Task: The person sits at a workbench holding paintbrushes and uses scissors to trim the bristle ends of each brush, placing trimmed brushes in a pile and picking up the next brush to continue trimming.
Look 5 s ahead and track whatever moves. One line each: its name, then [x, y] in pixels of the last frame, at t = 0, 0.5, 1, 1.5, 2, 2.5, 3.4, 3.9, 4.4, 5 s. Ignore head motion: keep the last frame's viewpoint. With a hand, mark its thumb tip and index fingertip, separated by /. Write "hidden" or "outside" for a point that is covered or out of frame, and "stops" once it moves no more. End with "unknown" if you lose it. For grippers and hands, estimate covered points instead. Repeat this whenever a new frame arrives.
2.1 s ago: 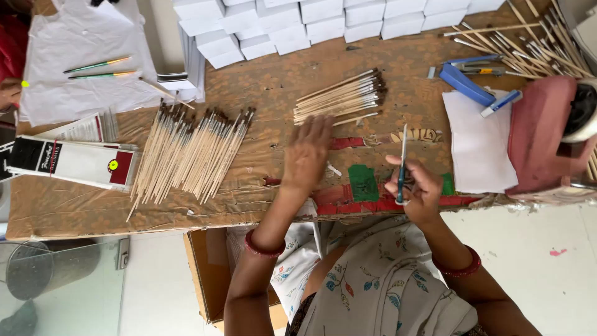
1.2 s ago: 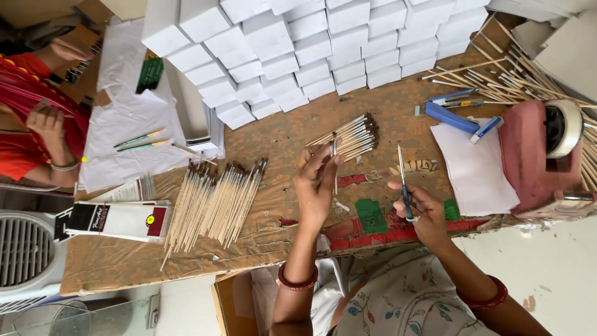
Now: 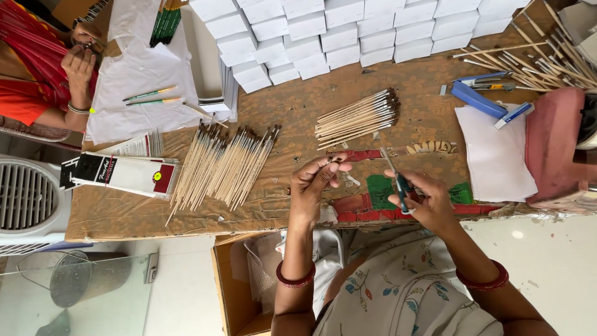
teal-handled scissors: [397, 179] [379, 203] [381, 203] [384, 202] [381, 208] [377, 209] [386, 191] [393, 167] [406, 166] [386, 172]
wooden paintbrush: [325, 168] [324, 184] [320, 193] [249, 170] [228, 136] [228, 136] [228, 136] [228, 136] hidden hidden
wooden paintbrush: [327, 171] [325, 187] [322, 196] [248, 175] [321, 189] [319, 194] [286, 186] [263, 175] stops
left hand: [333, 166]/[340, 156] [340, 178]/[348, 173] [346, 186]/[356, 181] [289, 151]/[289, 146] [333, 183]/[341, 172] [337, 191]/[345, 181] [317, 165]/[319, 158] [227, 130]/[227, 125] [224, 160]/[226, 160] [217, 125]/[216, 126]
right hand: [390, 199]/[390, 172] [381, 226]/[380, 190] [388, 224]/[383, 190] [387, 225]/[386, 190] [386, 230]/[381, 194] [382, 230]/[376, 195] [394, 212]/[388, 184] [394, 188]/[391, 163] [409, 186]/[406, 169] [395, 192]/[389, 166]

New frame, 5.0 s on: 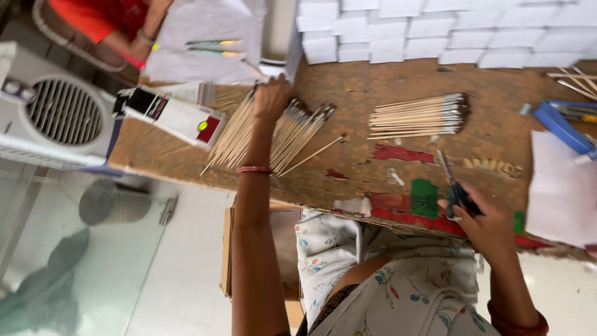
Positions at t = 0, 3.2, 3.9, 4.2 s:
teal-handled scissors: [452, 186] [454, 191] [461, 186] [477, 189]
right hand: [455, 209]/[459, 181] [451, 215]/[460, 187] [455, 211]/[465, 182] [461, 207]/[478, 182]

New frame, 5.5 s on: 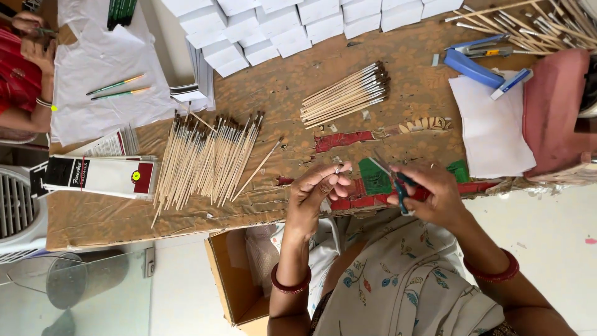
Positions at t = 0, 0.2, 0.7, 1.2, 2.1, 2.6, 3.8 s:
teal-handled scissors: [394, 178] [384, 196] [384, 202] [384, 201] [417, 183] [404, 192] [402, 198]
wooden paintbrush: [326, 177] [324, 183] [322, 196] [318, 199] [258, 185] stops
wooden paintbrush: hidden hidden hidden hidden [333, 112] [335, 177] [265, 169]
left hand: [332, 179]/[339, 166] [335, 182]/[347, 170] [346, 188]/[353, 176] [347, 191]/[352, 181] [357, 110]/[358, 99] [351, 173]/[362, 162] [308, 140]/[306, 129]
right hand: [393, 202]/[394, 168] [390, 219]/[381, 182] [395, 223]/[382, 188] [393, 219]/[384, 186] [411, 209]/[419, 177] [403, 216]/[406, 178] [399, 218]/[400, 185]

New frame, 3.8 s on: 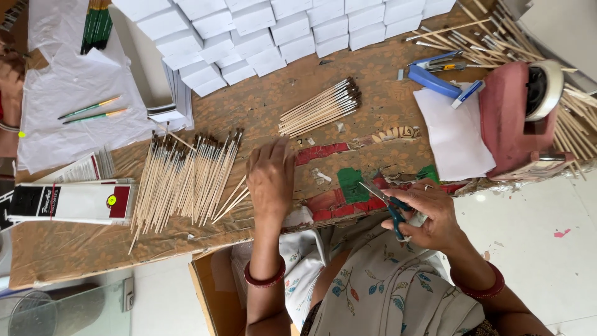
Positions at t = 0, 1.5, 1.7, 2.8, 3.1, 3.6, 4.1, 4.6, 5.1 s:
teal-handled scissors: [388, 203] [415, 183] [414, 184] [384, 200] [381, 209] [378, 209] [377, 208] [385, 207] [384, 210]
wooden paintbrush: [252, 181] [239, 188] stops
wooden paintbrush: hidden [312, 120] [320, 115] [321, 190] [318, 192] [318, 200] [318, 205] [244, 181] [241, 187]
wooden paintbrush: hidden [316, 123] [322, 118] [324, 192] [320, 195] [320, 202] [319, 208] [249, 184] [320, 198]
left hand: [294, 150]/[291, 140] [332, 111]/[333, 104] [322, 99]/[318, 106] [330, 185]/[339, 176] [333, 188]/[336, 181] [341, 192]/[346, 183] [343, 196]/[346, 187] [276, 158]/[268, 140] [330, 196]/[340, 182]
right hand: [386, 223]/[385, 190] [417, 207]/[418, 176] [418, 207]/[418, 175] [390, 221]/[384, 189] [391, 228]/[380, 195] [387, 228]/[377, 194] [386, 227]/[378, 194] [389, 227]/[385, 193] [390, 229]/[383, 196]

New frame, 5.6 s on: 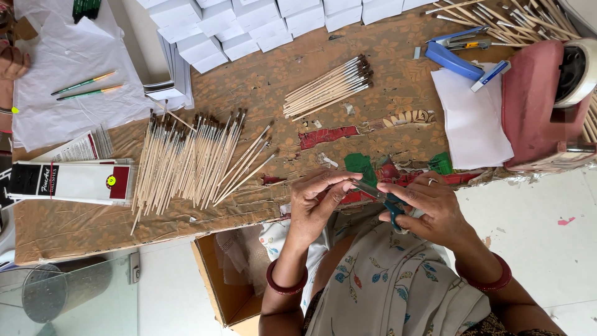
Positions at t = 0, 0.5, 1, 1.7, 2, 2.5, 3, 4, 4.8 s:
teal-handled scissors: [384, 197] [385, 197] [396, 191] [404, 187] [410, 187] [416, 184] [395, 196] [388, 197] [390, 202]
wooden paintbrush: [323, 189] [322, 191] [250, 169] [264, 180] stops
wooden paintbrush: hidden hidden hidden hidden [323, 101] [343, 135] [330, 172] [325, 189] [247, 183]
wooden paintbrush: hidden hidden hidden hidden [326, 104] [349, 136] [339, 174] [328, 193] [326, 191]
left hand: [351, 185]/[356, 174] [350, 186]/[356, 175] [289, 136]/[284, 126] [342, 101]/[344, 90] [342, 96]/[342, 83] [344, 123]/[351, 108] [335, 166]/[342, 157] [350, 183]/[356, 175] [338, 187]/[348, 174]
right hand: [394, 217]/[384, 183] [390, 218]/[384, 182] [394, 215]/[395, 181] [400, 211]/[405, 176] [406, 212]/[412, 177] [415, 208]/[419, 175] [402, 216]/[397, 182] [395, 214]/[389, 183] [396, 222]/[389, 188]

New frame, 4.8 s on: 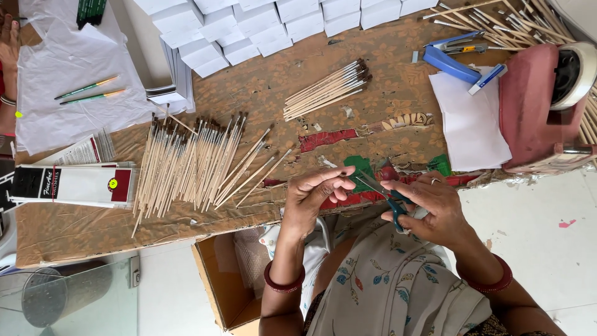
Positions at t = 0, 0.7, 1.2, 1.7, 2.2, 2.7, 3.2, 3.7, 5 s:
teal-handled scissors: [388, 196] [382, 198] [386, 195] [381, 200] [387, 196] [399, 201] [400, 198] [410, 193] [396, 193]
wooden paintbrush: [325, 184] [321, 192] [320, 193] [317, 193] [296, 187] [247, 162] stops
small bunch of wooden paintbrushes: hidden hidden hidden hidden hidden [322, 104] [327, 102] [340, 93] [324, 173]
left hand: [336, 181]/[347, 168] [348, 186]/[354, 176] [346, 187]/[352, 175] [345, 187]/[350, 178] [324, 178]/[332, 170] [341, 106]/[343, 90] [340, 103]/[341, 87] [333, 103]/[350, 74] [329, 169]/[341, 153]
right hand: [394, 216]/[387, 182] [391, 216]/[382, 184] [388, 218]/[385, 183] [389, 219]/[380, 186] [389, 216]/[386, 186] [393, 221]/[396, 187] [398, 220]/[399, 184] [405, 214]/[410, 181] [394, 214]/[398, 179]

